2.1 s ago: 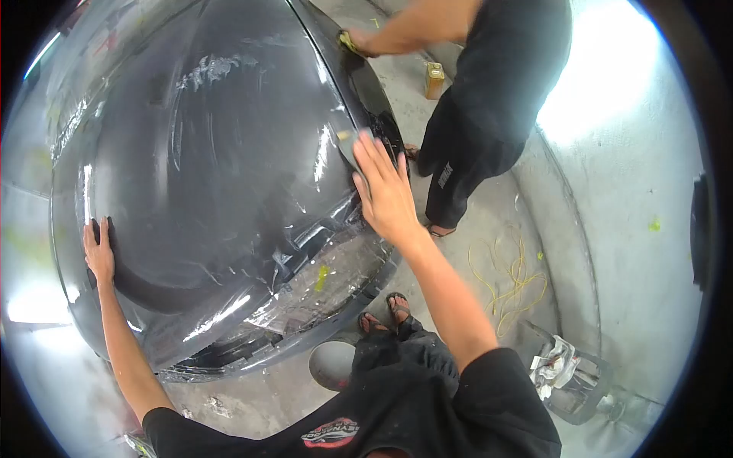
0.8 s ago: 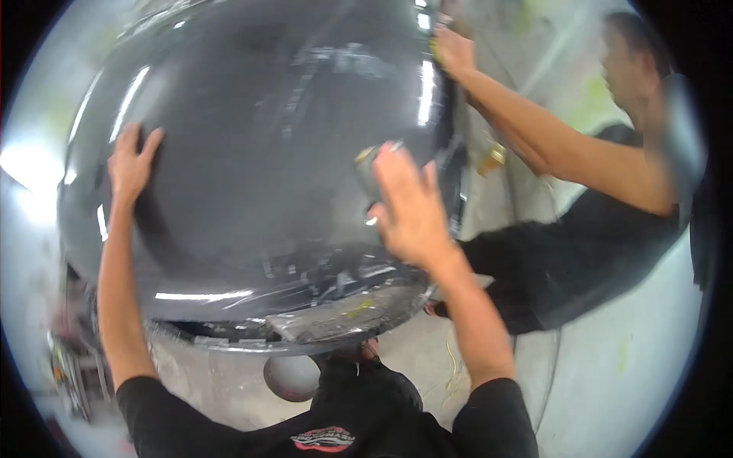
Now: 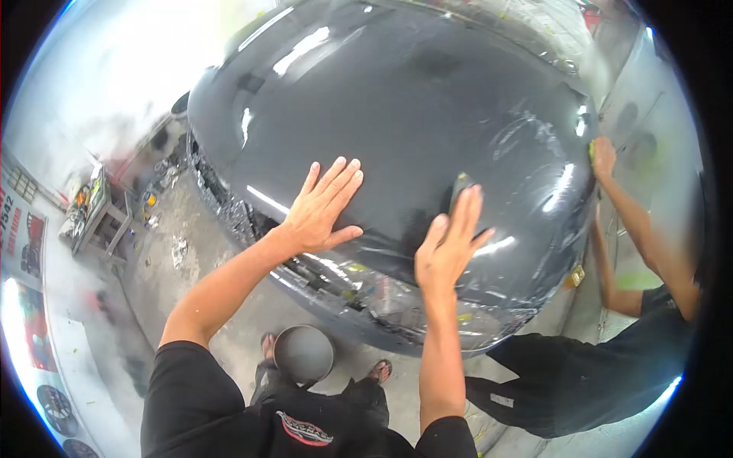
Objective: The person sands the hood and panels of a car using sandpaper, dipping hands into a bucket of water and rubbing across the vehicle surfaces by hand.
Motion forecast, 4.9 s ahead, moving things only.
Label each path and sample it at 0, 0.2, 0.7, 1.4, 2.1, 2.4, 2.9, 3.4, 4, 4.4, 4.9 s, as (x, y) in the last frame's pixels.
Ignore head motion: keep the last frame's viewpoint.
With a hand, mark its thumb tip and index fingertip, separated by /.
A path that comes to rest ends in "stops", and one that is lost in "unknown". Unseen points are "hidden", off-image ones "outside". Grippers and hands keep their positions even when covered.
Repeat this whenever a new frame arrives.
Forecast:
grey sandpaper with yellow backing pad: (460, 192) (448, 191) (455, 211) (289, 370) (306, 377) (313, 379) (337, 293) (394, 81) (453, 96) (489, 108) (509, 106)
left hand: (355, 223)/(351, 166) (284, 195)/(269, 147) (345, 146)/(349, 94) (290, 367)/(290, 364) (306, 342)/(303, 336) (328, 372)/(315, 371) (401, 195)/(427, 163) (326, 44)/(330, 27) (332, 43)/(337, 26) stops
right hand: (438, 219)/(467, 191) (433, 207)/(458, 186) (443, 219)/(467, 204) (299, 383)/(298, 382) (305, 350)/(309, 351) (314, 389)/(320, 385) (391, 245)/(429, 254) (381, 87)/(401, 75) (442, 76)/(460, 82) (476, 108)/(500, 108) (503, 100)/(522, 104)

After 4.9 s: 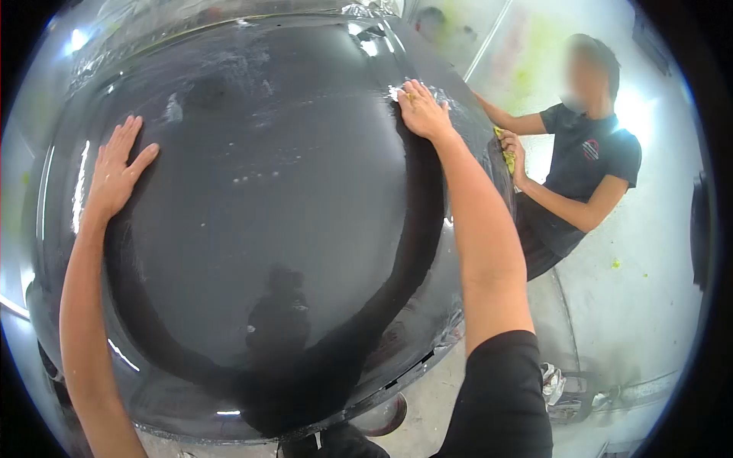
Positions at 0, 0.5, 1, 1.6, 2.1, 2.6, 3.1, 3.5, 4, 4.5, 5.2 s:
grey sandpaper with yellow backing pad: (402, 95) hidden hidden (371, 113) (387, 116) (403, 119) (407, 111) (242, 88) (255, 77) (417, 72) (299, 62)
right hand: (400, 93)/(408, 84) (329, 95)/(339, 79) (302, 93)/(313, 90) (362, 114)/(375, 105) (366, 158)/(371, 126) (401, 125)/(401, 109) (397, 110)/(402, 95) (217, 109)/(232, 89) (222, 102)/(233, 86) (437, 67)/(428, 58) (327, 49)/(307, 50)

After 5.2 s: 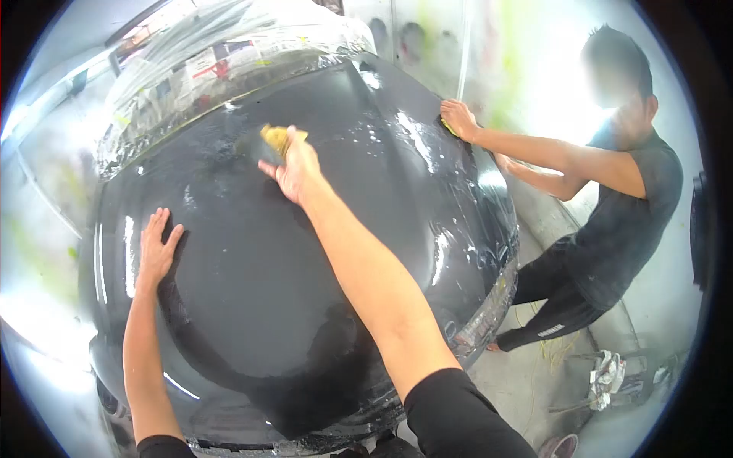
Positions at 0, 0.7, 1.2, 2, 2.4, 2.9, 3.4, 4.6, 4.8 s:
grey sandpaper with yellow backing pad: (275, 142) (266, 211) (251, 230) (375, 163) (372, 138) (390, 155) (383, 153) (283, 148) (265, 148)
left hand: (179, 227)/(169, 210) (195, 229)/(183, 205) (186, 223)/(174, 205) (186, 224)/(173, 204) unknown
right hand: (293, 125)/(280, 128) (267, 232)/(254, 201) (252, 250)/(241, 226) (367, 165)/(370, 143) (367, 145)/(372, 129) (383, 158)/(382, 140) (376, 158)/(377, 140) (313, 142)/(322, 135) (234, 154)/(242, 154)

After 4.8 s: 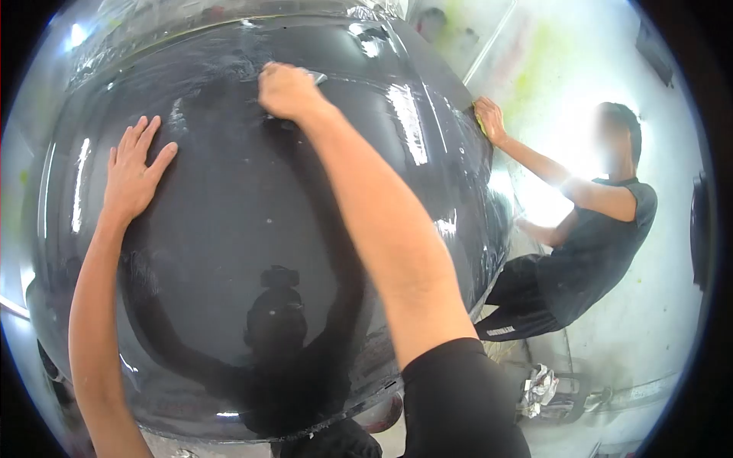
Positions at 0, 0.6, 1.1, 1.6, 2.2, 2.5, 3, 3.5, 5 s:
grey sandpaper with yellow backing pad: (300, 78) (146, 113) (273, 94) (255, 99) (230, 106) (218, 144) (200, 240) hidden (200, 216)
left hand: (168, 148)/(154, 120) (161, 157)/(156, 128) (171, 142)/(164, 123) (170, 143)/(163, 121) (168, 153)/(154, 126) (160, 152)/(148, 127) (155, 151)/(147, 127) (143, 142)/(143, 124) (164, 139)/(155, 119)
right hand: (261, 73)/(265, 76) (125, 123)/(146, 100) (264, 100)/(279, 88) (337, 89)/(350, 85) (203, 126)/(220, 95) (314, 90)/(330, 80) (222, 283)/(188, 232) (171, 182)/(171, 139) (178, 213)/(181, 169)

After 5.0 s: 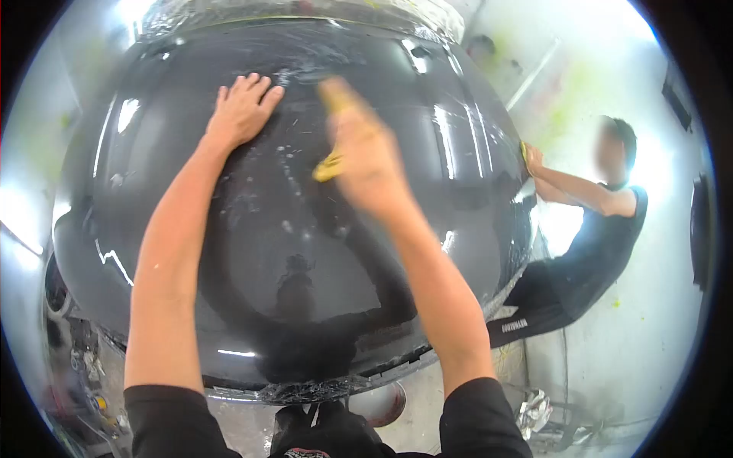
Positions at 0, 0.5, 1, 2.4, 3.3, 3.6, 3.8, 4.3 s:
grey sandpaper with yellow backing pad: (334, 137) (266, 130) (274, 201) (331, 292) (367, 305) (432, 254) (415, 273) (486, 251)
left hand: (276, 93)/(263, 78) (295, 178)/(285, 141) (157, 160)/(144, 138) (158, 153)/(145, 131) unknown
right hand: (327, 127)/(322, 106) (259, 174)/(264, 131) (265, 235)/(269, 198) (322, 323)/(319, 276) (357, 336)/(365, 301) (409, 268)/(441, 240) (401, 295)/(421, 263) (476, 265)/(490, 244)

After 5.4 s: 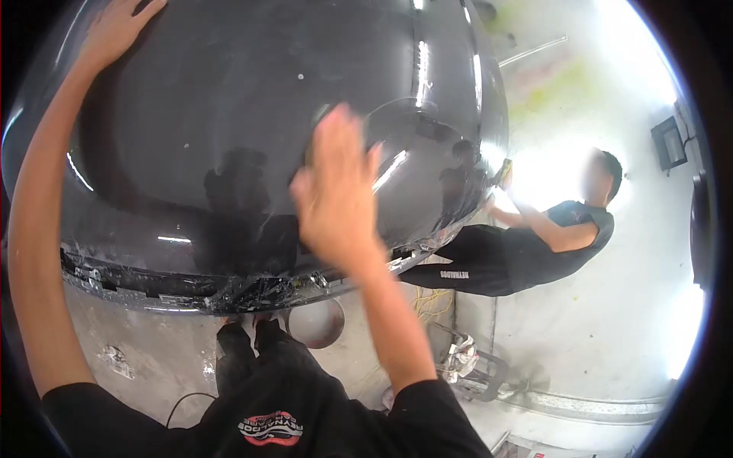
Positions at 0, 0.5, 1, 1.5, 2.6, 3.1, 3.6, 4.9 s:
grey sandpaper with yellow backing pad: (323, 132) (286, 203) (344, 129) (366, 104) (460, 173) (470, 194) (463, 199) (309, 240)
left hand: (167, 1)/outside outside (154, 10)/outside (152, 6)/outside (156, 0)/outside (380, 206)/(428, 143) (369, 262)/(408, 213) (241, 83)/(228, 27)
right hand: (299, 179)/(325, 121) (257, 230)/(268, 167) (320, 166)/(342, 112) (336, 135)/(370, 100) (449, 184)/(465, 168) (466, 194)/(477, 181) (455, 195)/(474, 185) (282, 263)/(307, 223)

